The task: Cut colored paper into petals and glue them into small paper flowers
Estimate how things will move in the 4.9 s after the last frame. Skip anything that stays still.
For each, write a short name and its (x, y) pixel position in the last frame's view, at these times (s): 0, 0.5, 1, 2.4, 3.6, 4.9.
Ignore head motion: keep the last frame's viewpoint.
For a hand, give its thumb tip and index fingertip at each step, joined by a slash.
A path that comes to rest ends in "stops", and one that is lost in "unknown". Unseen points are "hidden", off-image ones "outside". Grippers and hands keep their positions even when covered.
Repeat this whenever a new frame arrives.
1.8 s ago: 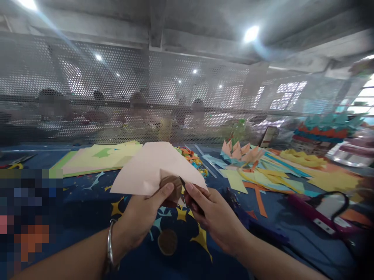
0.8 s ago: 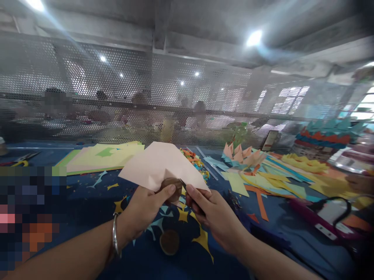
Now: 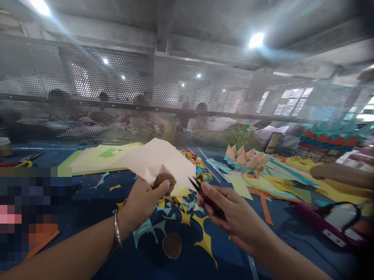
pink paper sheet: (157, 161) (159, 160) (166, 165) (177, 161) (190, 164) (202, 169)
brown cardboard disc: (164, 184) (169, 188) (177, 195) stops
small black thread snips: (206, 198) (197, 201) (198, 202) (195, 201) (193, 198) (193, 196)
left hand: (172, 181)/(174, 177) (175, 183)/(177, 190) (186, 191)/(187, 189) (186, 193)/(187, 194) (185, 194)/(191, 194) (187, 199)/(189, 198)
right hand: (200, 182)/(199, 207) (189, 188)/(193, 211) (191, 187)/(194, 209) (189, 189)/(195, 211) (190, 189)/(195, 210) (192, 191)/(198, 210)

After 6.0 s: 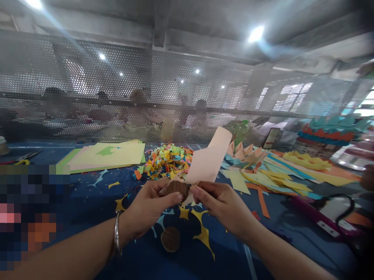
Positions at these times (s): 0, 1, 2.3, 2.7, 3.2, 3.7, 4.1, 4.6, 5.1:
pink paper sheet: (206, 165) (206, 162) (202, 163) (204, 162) (202, 164) (199, 158) (198, 170) stops
brown cardboard disc: (177, 192) (176, 197) (176, 201) (177, 202) (178, 206) (179, 205) (181, 196) (176, 189) (177, 193)
small black thread snips: (192, 189) (192, 192) (193, 192) (196, 194) (197, 196) (194, 185) (197, 188) (190, 185) (191, 191)
left hand: (185, 196)/(186, 196) (188, 203)/(162, 204) (185, 208)/(162, 205) (184, 211)/(166, 210) (183, 215)/(172, 215) (188, 217)/(180, 215) (191, 201)/(186, 205) (184, 190)/(183, 190) (185, 195)/(185, 193)
right hand: (191, 187)/(198, 204) (191, 192)/(196, 208) (190, 194)/(202, 208) (190, 196)/(199, 210) (189, 198)/(196, 213) (188, 188)/(196, 197) (186, 194)/(192, 198) (190, 186)/(190, 196) (189, 189)/(193, 204)

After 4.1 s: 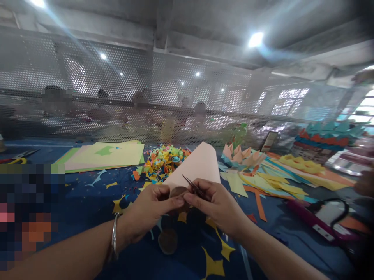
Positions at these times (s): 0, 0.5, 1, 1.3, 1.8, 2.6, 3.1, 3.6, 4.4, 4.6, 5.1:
brown cardboard disc: (179, 197) (175, 190) (176, 194) (177, 195) (176, 196) (176, 199) (176, 201) (176, 202) (177, 205) (178, 204) (178, 200)
small black thread snips: (196, 189) (189, 186) (189, 193) (190, 194) (190, 194) (190, 197) (190, 197) (191, 197) (195, 196) (197, 194) (197, 193)
left hand: (189, 202)/(185, 207) (183, 191)/(181, 191) (184, 196)/(183, 195) (184, 197)/(184, 195) (183, 198)/(185, 195) (182, 204)/(186, 204) (181, 207)/(186, 207) (181, 208)/(184, 210) (188, 211)/(179, 188) (188, 208)/(181, 196) (187, 199)/(184, 200)
right hand: (185, 195)/(191, 200) (188, 187)/(188, 198) (188, 190)/(192, 205) (188, 190)/(194, 207) (188, 191)/(195, 208) (188, 194)/(199, 211) (188, 195)/(199, 212) (187, 197)/(196, 212) (185, 200)/(193, 208) (187, 199)/(194, 206) (186, 195)/(191, 202)

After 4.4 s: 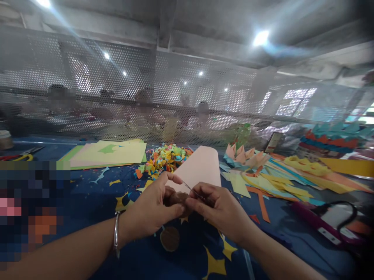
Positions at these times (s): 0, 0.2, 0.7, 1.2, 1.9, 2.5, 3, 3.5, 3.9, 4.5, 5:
pink paper sheet: (200, 171) (200, 171) (200, 171) (200, 171) (192, 182) (191, 176) (157, 165) (121, 154) (111, 155) stops
brown cardboard disc: (179, 204) (180, 202) (180, 198) (167, 203) (154, 210) (154, 210) (154, 210) (154, 210) (154, 210) hidden hidden
small black thread snips: (198, 195) (199, 193) (199, 192) (204, 187) (208, 182) (219, 176) (215, 180) (199, 193) (197, 201) (191, 212) (189, 214)
pink paper circle: hidden hidden hidden (155, 223) (154, 239) stops
left hand: (190, 209)/(181, 187) (191, 206)/(183, 194) (189, 198)/(186, 199) (173, 203)/(153, 217) (188, 183)/(181, 171) (186, 155)/(184, 155) unknown
right hand: (187, 199)/(195, 207) (189, 197)/(196, 205) (188, 194)/(193, 201) (193, 187)/(199, 198) (198, 180)/(203, 190) (207, 174)/(212, 185) (203, 176)/(209, 187) (191, 196)/(197, 201) (190, 204)/(194, 205) (190, 219)/(190, 215) (189, 223)/(188, 215)

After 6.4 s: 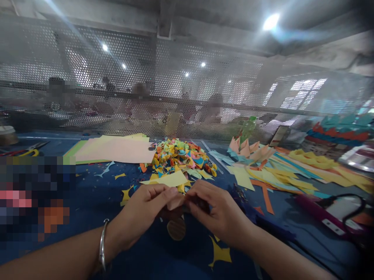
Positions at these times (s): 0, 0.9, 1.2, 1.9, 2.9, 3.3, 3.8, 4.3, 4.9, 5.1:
small black thread snips: (200, 205) (201, 205) (200, 208) (199, 206) (198, 209) (197, 209) (200, 204) (195, 212) stops
pink paper circle: (175, 202) (178, 205) (179, 206) (176, 203) (177, 205) (177, 206) (179, 204) (183, 206) (175, 200) (174, 206)
left hand: (183, 194)/(179, 208) (185, 206)/(182, 211) (185, 204)/(181, 213) (181, 205)/(184, 201) (167, 213)/(174, 198) (167, 215)/(177, 200) (174, 211)/(175, 206) (187, 210)/(183, 206) (181, 195)/(171, 196) (185, 200)/(177, 200)
right hand: (190, 203)/(189, 208) (187, 203)/(187, 208) (185, 205)/(188, 214) (185, 205)/(193, 213) (190, 213)/(190, 216) (192, 215)/(190, 216) (194, 206)/(193, 209) (192, 216)/(192, 218) (188, 209)/(178, 207) (186, 209)/(179, 211)

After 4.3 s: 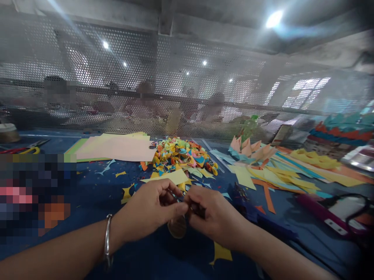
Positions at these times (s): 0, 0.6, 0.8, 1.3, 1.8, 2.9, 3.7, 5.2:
small black thread snips: (196, 210) (197, 211) (198, 210) (201, 203) (201, 204) (200, 207) (199, 210) (199, 213)
pink paper circle: (183, 204) (176, 197) (175, 204) (180, 201) (182, 204) (180, 205) (181, 211) (181, 212)
left hand: (187, 207)/(184, 203) (182, 193)/(172, 193) (186, 197)/(178, 198) (189, 208)/(188, 208) (188, 204)/(187, 214) (187, 211)/(186, 217) (176, 227)/(178, 226) (175, 221)/(175, 225)
right hand: (192, 213)/(193, 215) (189, 207)/(179, 204) (187, 207)/(180, 208) (188, 202)/(189, 205) (187, 202)/(188, 206) (187, 205)/(184, 207) (189, 211)/(186, 213) (189, 213)/(186, 217)

